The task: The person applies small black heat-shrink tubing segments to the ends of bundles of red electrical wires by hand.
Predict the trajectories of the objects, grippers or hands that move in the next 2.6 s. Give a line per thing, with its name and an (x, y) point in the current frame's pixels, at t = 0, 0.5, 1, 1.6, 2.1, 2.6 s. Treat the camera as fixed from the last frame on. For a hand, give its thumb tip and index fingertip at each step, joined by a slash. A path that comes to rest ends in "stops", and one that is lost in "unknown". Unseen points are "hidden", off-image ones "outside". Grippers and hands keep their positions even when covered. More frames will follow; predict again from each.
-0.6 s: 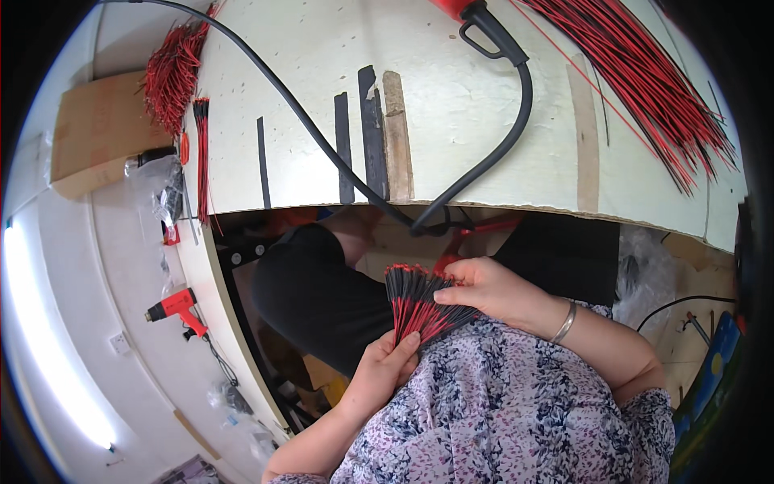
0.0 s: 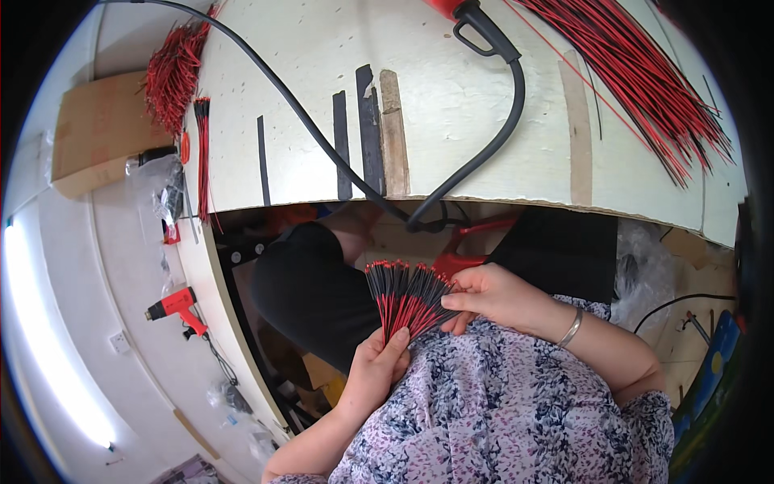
right hand: (445, 302)/(442, 308) (442, 311)/(438, 305) (438, 299)/(441, 299) (450, 281)/(441, 291) (442, 315)/(431, 309) (450, 309)/(442, 317)

